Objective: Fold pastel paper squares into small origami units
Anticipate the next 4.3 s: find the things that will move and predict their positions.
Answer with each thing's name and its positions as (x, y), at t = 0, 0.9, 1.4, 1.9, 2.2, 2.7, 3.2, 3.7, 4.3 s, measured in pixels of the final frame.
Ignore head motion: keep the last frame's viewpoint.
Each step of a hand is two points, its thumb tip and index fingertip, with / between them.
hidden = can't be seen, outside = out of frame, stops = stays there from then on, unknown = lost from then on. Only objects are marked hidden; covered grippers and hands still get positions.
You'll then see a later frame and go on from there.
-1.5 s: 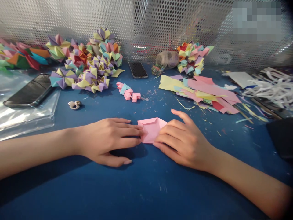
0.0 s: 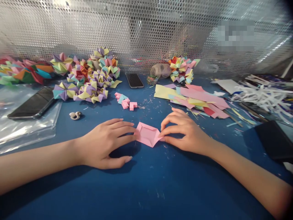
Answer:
pink origami paper square: (148, 134) (148, 138) (148, 137) (145, 136) (145, 137) (147, 136) (149, 135) (169, 113) (153, 123)
left hand: (128, 158)/(140, 139) (128, 162)/(145, 151) (128, 162)/(145, 149) (128, 162)/(143, 151) (128, 162)/(146, 150) (128, 163)/(147, 151) (127, 136)/(139, 127) (151, 130)/(153, 109) (156, 118)/(152, 117)
right hand: (160, 137)/(160, 138) (155, 147)/(158, 147) (155, 152)/(157, 148) (153, 141)/(153, 142) (152, 138)/(151, 137) (154, 141)/(147, 124) (156, 143)/(146, 136) (182, 111)/(178, 103) (165, 124)/(163, 126)

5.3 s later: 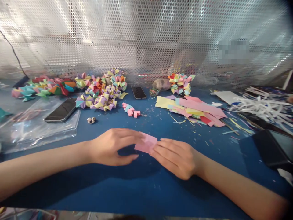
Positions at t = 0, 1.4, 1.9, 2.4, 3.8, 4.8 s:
pink origami paper square: (146, 143) (146, 151) (148, 151) (150, 147) (142, 149) (143, 149)
left hand: (136, 151)/(145, 144) (148, 143)/(148, 140) (148, 144)/(148, 139) (149, 140)/(150, 138) (127, 176)/(139, 162) (128, 179)/(142, 163)
right hand: (160, 159)/(151, 157) (151, 146)/(151, 142) (153, 145)/(156, 139) (156, 142)/(157, 137) (151, 154)/(150, 156) (148, 149)/(148, 140)

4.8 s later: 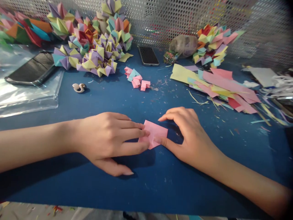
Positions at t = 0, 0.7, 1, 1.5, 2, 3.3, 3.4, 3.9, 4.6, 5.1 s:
pink origami paper square: (153, 134) (155, 135) (156, 145) (155, 147) (154, 146) (152, 144) (152, 144) (151, 144) (155, 145) (158, 148)
left hand: (132, 172)/(152, 153) (135, 173)/(147, 141) (133, 195)/(146, 161) (139, 194)/(149, 162) (137, 209)/(150, 162) (139, 209)/(148, 163) (138, 209)/(148, 163) (137, 207)/(148, 162) (138, 205)/(152, 160) (131, 181)/(147, 153)
right hand: (159, 134)/(161, 124) (172, 133)/(164, 138) (178, 163)/(169, 165) (170, 157)/(165, 158) (166, 155)/(163, 155) (159, 146)/(162, 148) (159, 146)/(163, 147) (158, 143)/(164, 148) (177, 134)/(161, 128) (173, 150)/(167, 157)

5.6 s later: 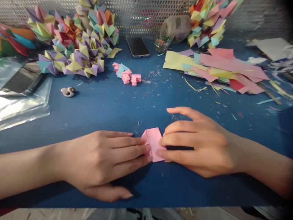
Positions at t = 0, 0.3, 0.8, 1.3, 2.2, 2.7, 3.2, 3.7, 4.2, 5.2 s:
left hand: (133, 195)/(151, 160) (131, 197)/(149, 161) (133, 200)/(150, 162) (132, 199)/(149, 162) (132, 203)/(150, 165) (131, 202)/(155, 163) (131, 204)/(154, 161) (122, 183)/(141, 153) (132, 194)/(148, 158) (134, 204)/(154, 164)
right hand: (172, 152)/(162, 159) (164, 152)/(162, 157) (154, 146)/(157, 148) (162, 148)/(161, 154) (156, 140)/(162, 143) (156, 139)/(161, 139) (170, 128)/(154, 127) (165, 148)/(163, 152) (170, 156)/(164, 157) (161, 154)/(160, 157)

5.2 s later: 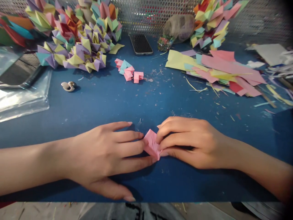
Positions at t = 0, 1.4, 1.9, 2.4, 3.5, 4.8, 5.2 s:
pink origami paper square: (152, 145) (158, 144) (158, 147) (149, 74) (149, 88) (150, 82) (152, 85)
left hand: (136, 199)/(155, 161) (133, 201)/(159, 160) (133, 178)/(165, 158) (155, 80)/(156, 76) (153, 89)/(153, 91) (154, 81)/(155, 74) (156, 82)/(154, 84)
right hand: (163, 151)/(162, 154) (163, 140)/(162, 113) (177, 168)/(170, 161) (163, 81)/(171, 76) (161, 86)/(157, 88) (158, 89)/(161, 93) (166, 88)/(161, 83)

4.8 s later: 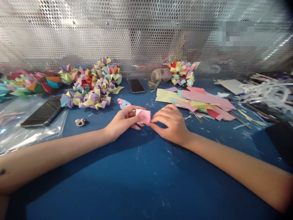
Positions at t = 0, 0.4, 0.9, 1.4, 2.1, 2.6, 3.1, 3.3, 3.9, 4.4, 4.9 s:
pink origami paper square: (143, 117) (145, 120) (144, 122) (143, 122) (145, 121) (143, 122) (144, 121) (142, 119) (146, 125) (143, 118) (143, 119)
left hand: (146, 117)/(146, 111) (147, 118)/(146, 119) (146, 120)/(143, 122) (147, 122)/(145, 123) (148, 119)/(146, 118) (147, 119)/(146, 122) (146, 119)/(146, 113) (145, 118)/(145, 112) (149, 125)/(150, 123) (144, 118)/(146, 112) (146, 119)/(148, 112)
right hand: (149, 122)/(152, 125) (155, 121)/(151, 118) (149, 123)/(150, 121) (149, 122)/(152, 123) (152, 123)/(151, 118) (148, 124)/(150, 121) (148, 124)/(152, 123) (147, 125)/(152, 125) (150, 121)/(150, 120) (149, 125)/(148, 120) (149, 125)/(147, 124)

